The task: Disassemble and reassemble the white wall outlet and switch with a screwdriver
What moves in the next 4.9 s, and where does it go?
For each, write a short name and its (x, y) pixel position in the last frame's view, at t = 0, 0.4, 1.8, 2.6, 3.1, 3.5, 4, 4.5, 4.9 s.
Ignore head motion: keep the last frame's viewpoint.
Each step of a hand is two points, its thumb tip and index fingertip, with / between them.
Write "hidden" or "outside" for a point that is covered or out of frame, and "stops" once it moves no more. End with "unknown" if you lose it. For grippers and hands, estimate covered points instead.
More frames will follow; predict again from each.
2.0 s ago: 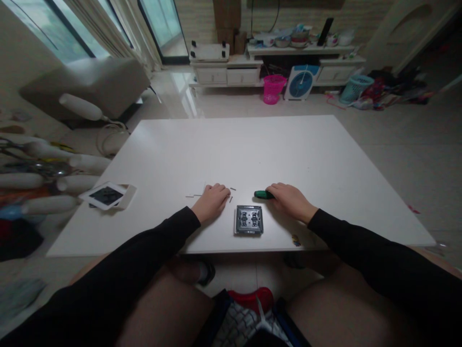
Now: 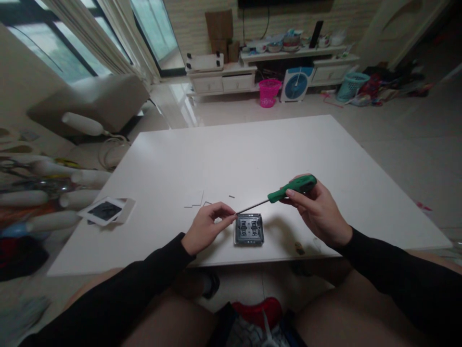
green-handled screwdriver: (280, 194) (279, 195) (288, 191) (288, 198) (285, 200) (284, 200) (275, 205) (279, 203) (281, 203)
small metal screw: (235, 214) (235, 216) (248, 217) (259, 226) (259, 227) (258, 228) (257, 229) (254, 224) (255, 224)
left hand: (237, 218)/(235, 218) (236, 218)/(234, 219) (243, 240)/(243, 209) (243, 247)/(245, 214) stops
right hand: (284, 191)/(292, 187) (284, 192)/(292, 187) (287, 188)/(292, 184) (283, 199)/(291, 193) (279, 202)/(285, 197) (277, 201)/(285, 195) (268, 209)/(274, 202) (272, 207)/(278, 196) (275, 207)/(280, 195)

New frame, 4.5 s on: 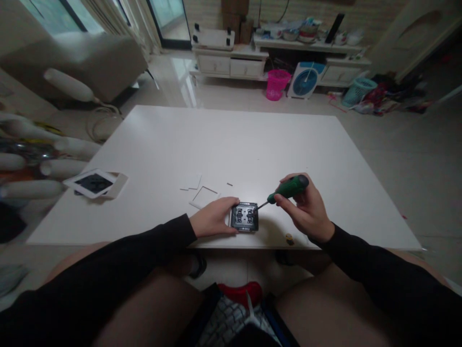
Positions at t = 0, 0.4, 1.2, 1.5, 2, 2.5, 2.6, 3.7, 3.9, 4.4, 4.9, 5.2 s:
green-handled screwdriver: (281, 193) (282, 193) (276, 199) (272, 201) (272, 201) (268, 197) (268, 198) (263, 201) stops
right hand: (273, 196)/(280, 186) (276, 197)/(282, 185) (270, 205)/(274, 193) (266, 205)/(270, 196) (257, 204)/(267, 188) (271, 197)/(262, 184) (267, 199)/(265, 189) (262, 203)/(257, 198) (255, 197)/(262, 191) (256, 189)/(262, 182) (257, 189)/(259, 183) (264, 198)/(254, 187)

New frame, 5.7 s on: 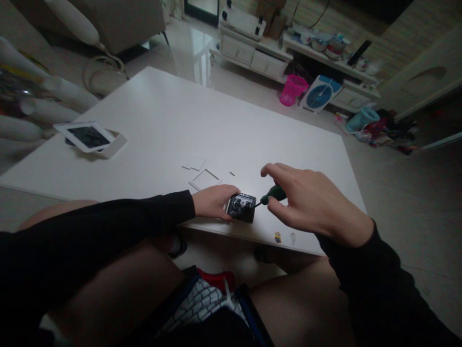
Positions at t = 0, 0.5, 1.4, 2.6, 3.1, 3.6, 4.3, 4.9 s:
right hand: (269, 196)/(262, 179) (267, 182)/(272, 180) (265, 186)/(271, 185) (273, 204)/(263, 192) (275, 205)/(262, 198) (274, 205)/(265, 201) (274, 200)/(265, 200) (274, 202)/(261, 193)

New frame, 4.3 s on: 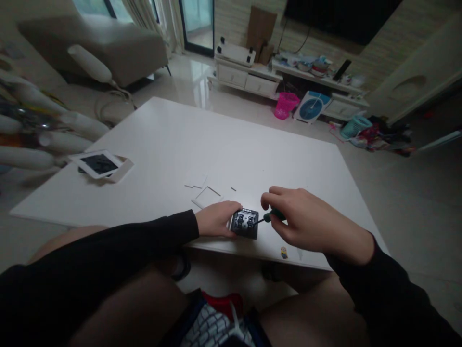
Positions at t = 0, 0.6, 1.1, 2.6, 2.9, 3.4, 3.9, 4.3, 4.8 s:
green-handled screwdriver: (273, 215) (273, 213) (274, 208) (279, 213) (280, 213) (276, 211) (277, 212) (276, 213) (276, 206)
right hand: (276, 216)/(267, 216) (276, 217)/(263, 209) (263, 206)/(268, 199) (272, 207)/(288, 213) (273, 197)/(296, 210) (275, 212)/(283, 205) (275, 215)/(283, 210) (269, 212)/(287, 214) (271, 203)/(278, 202)

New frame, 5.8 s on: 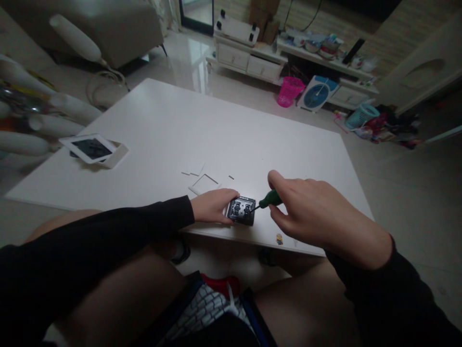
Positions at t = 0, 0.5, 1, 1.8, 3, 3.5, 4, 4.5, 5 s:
left hand: (234, 224)/(239, 203) (234, 224)/(240, 203) (234, 224)/(239, 203) (233, 223)/(240, 202) (233, 220)/(243, 202) (230, 186)/(236, 182) (229, 181)/(230, 185) (233, 188)/(232, 191) (226, 184)/(229, 186)
right hand: (275, 204)/(273, 195) (264, 195)/(284, 197) (272, 196)/(277, 189) (264, 190)/(280, 189) (259, 192)/(274, 190) stops

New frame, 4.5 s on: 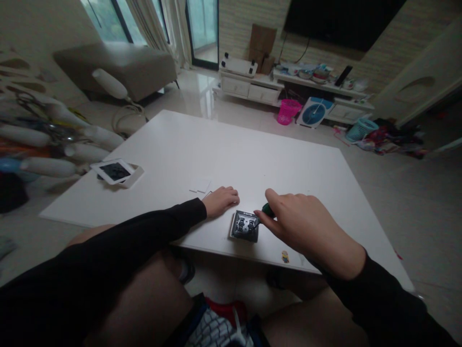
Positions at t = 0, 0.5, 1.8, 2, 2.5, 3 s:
green-handled screwdriver: (267, 210) (267, 210) (266, 212) (269, 206) (272, 204) (273, 201)
left hand: (237, 204)/(236, 208) (230, 201)/(234, 202) (240, 222)/(240, 219) (243, 220)/(240, 219) (242, 216)/(241, 216) (242, 210)/(241, 212)
right hand: (261, 210)/(272, 209) (260, 210)/(272, 209) (258, 212)/(265, 210) (262, 205)/(272, 204) (265, 200)/(276, 203) (265, 198)/(276, 200)

